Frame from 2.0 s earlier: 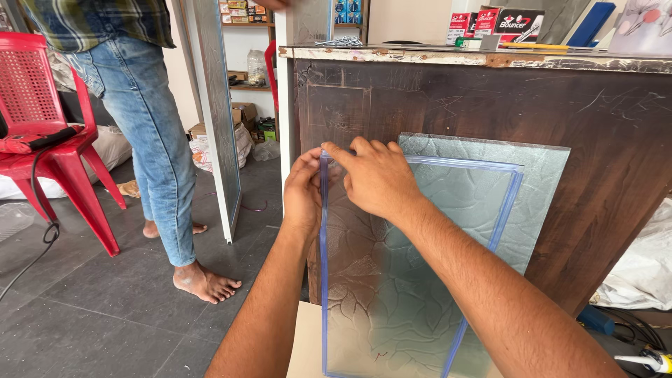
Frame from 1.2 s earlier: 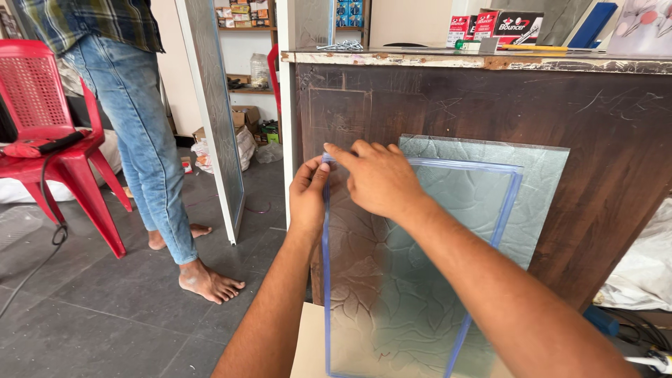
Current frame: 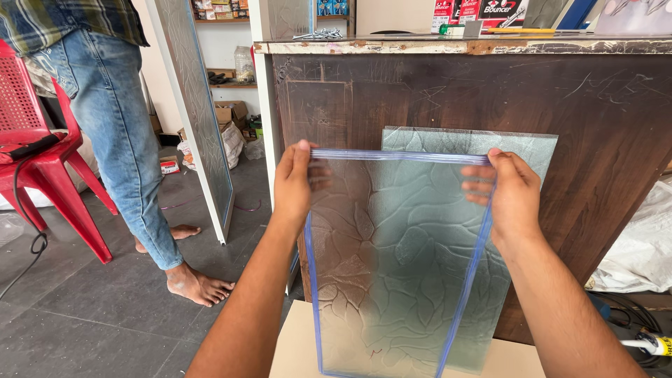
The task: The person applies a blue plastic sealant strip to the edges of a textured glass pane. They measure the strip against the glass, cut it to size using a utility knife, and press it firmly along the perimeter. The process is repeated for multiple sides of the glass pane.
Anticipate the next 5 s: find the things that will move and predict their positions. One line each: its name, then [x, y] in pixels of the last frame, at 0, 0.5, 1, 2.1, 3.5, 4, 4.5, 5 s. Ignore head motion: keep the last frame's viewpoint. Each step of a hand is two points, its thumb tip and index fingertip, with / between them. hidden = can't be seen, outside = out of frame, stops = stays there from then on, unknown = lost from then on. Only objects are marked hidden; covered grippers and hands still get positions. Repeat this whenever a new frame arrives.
textured glass pane with blue edging: [393, 265] [393, 261] [357, 270] [354, 328] [357, 331] [356, 333] [355, 331] [350, 328]
blue and black cutting blade: hidden outside outside outside [511, 323] [502, 324] stops
left hand: [304, 143]/[317, 150] [332, 187]/[331, 189] [409, 208]/[391, 199] [469, 340]/[458, 314] [490, 324]/[484, 316] stops
right hand: [497, 152]/[484, 157] [488, 183]/[495, 173] [497, 286]/[493, 276] outside [513, 345]/[517, 341] [504, 349]/[508, 344] [503, 345]/[509, 343] [503, 340]/[507, 340]

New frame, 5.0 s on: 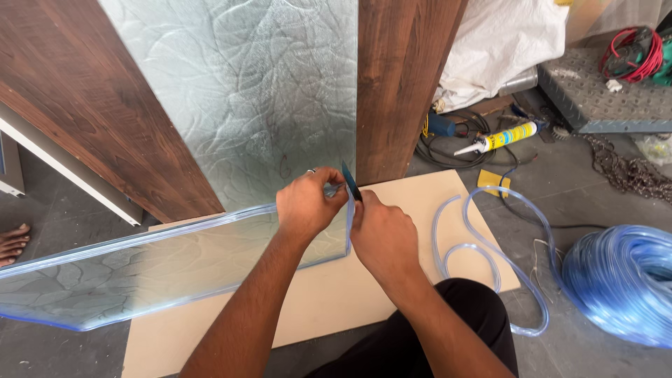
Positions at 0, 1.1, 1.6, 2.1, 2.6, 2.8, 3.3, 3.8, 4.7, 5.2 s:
blue and black cutting blade: [352, 185] [346, 176] [346, 178] [348, 182] [352, 193] [363, 193] [351, 176] [349, 181] stops
right hand: [357, 204]/[362, 202] [350, 200]/[357, 200] [351, 200]/[358, 202] [354, 205]/[361, 200] [356, 217]/[365, 218] [366, 210]/[372, 210] [353, 201]/[360, 199] [351, 203]/[360, 205] stops

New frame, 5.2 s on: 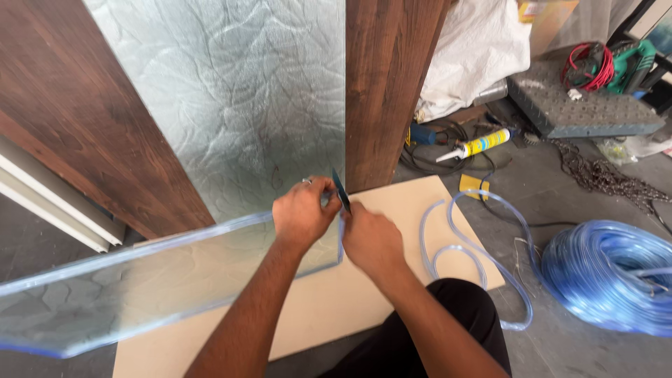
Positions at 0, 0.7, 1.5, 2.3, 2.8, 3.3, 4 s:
blue and black cutting blade: [341, 192] [363, 173] [348, 172] [344, 170] [353, 166] [331, 180] [334, 166]
right hand: [345, 213]/[352, 217] [354, 198]/[360, 186] [344, 192]/[342, 193] [346, 192]/[343, 196] [350, 190]/[347, 191] [345, 190]/[347, 183] [340, 184]/[346, 182]

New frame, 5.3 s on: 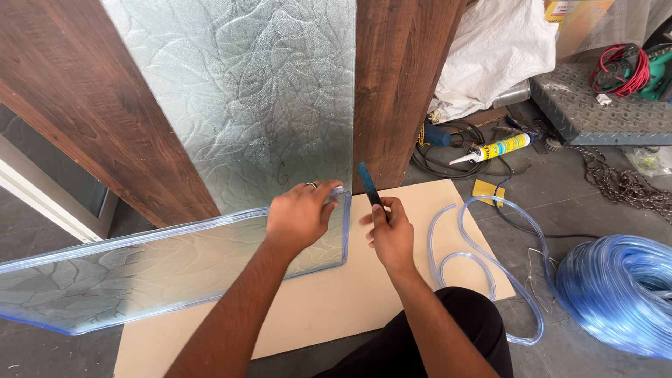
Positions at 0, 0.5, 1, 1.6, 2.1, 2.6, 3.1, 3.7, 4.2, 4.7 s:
textured glass pane with blue edging: [176, 265] [179, 261] [180, 264] [177, 263] [175, 266] [182, 268] [189, 269] [231, 268] [139, 294] [214, 196]
blue and black cutting blade: [371, 190] [363, 178] [357, 176] [387, 248] [394, 269] stops
left hand: [335, 204]/[335, 185] [334, 204]/[338, 180] [341, 209]/[335, 179] [347, 199]/[337, 192] [346, 201]/[336, 190] [319, 221]/[307, 169] [286, 236]/[272, 200] [184, 273]/[166, 245] [181, 282]/[165, 270] [28, 322]/outside
right hand: [377, 205]/[375, 206] [363, 200]/[359, 194] [359, 197]/[356, 194] [390, 249]/[396, 238] [347, 248]/[347, 213] [355, 191]/[347, 190] [354, 193]/[353, 188] [336, 237]/[342, 227] unknown

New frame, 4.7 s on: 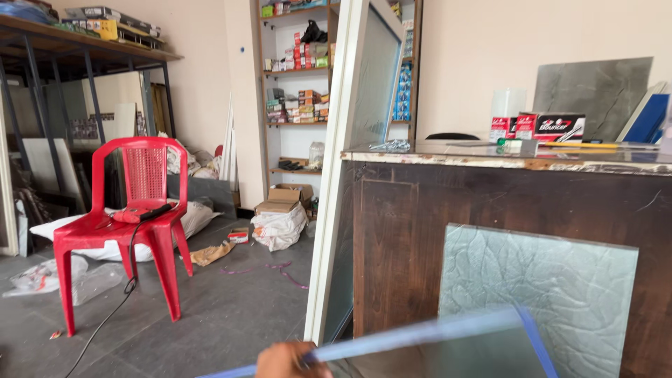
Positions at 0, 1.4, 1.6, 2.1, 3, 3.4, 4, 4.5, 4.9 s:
textured glass pane with blue edging: [441, 355] [338, 284] [337, 286] [342, 282] [345, 273] stops
left hand: [326, 373]/[314, 364] [305, 319]/[304, 317] [305, 315]/[301, 310] [310, 319]/[287, 306] outside outside outside outside outside
right hand: [474, 365]/[472, 350] [387, 282]/[394, 275] [383, 278]/[390, 272] [387, 289]/[412, 270] outside outside outside outside outside

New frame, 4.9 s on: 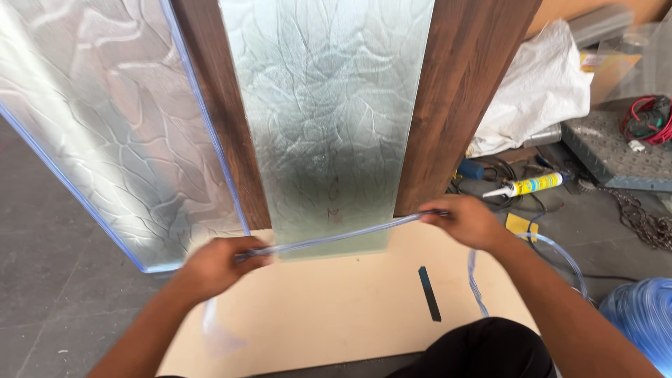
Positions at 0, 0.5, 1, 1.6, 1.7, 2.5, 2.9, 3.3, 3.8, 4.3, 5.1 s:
bare textured glass pane: [326, 116] [326, 116] [326, 116] [333, 149] [334, 146] [330, 143] [327, 158] [327, 190] [335, 185] stops
blue plastic sealant strip: [346, 233] [334, 271] [335, 126] [477, 116] [476, 119] [517, 137] [521, 129] [470, 118] [367, 118] [370, 130] [376, 143]
left hand: [272, 260]/[267, 250] [314, 244]/[315, 227] [309, 136]/[315, 115] [275, 23]/outside [274, 18]/outside [220, 14]/[216, 26] [204, 16]/[202, 30] [196, 29]/outside outside/[194, 9] outside [242, 73]/outside
right hand: [425, 222]/[423, 211] [321, 230]/[311, 223] [361, 140]/[348, 133] outside outside [459, 10]/outside [455, 20]/[464, 3] outside outside outside outside

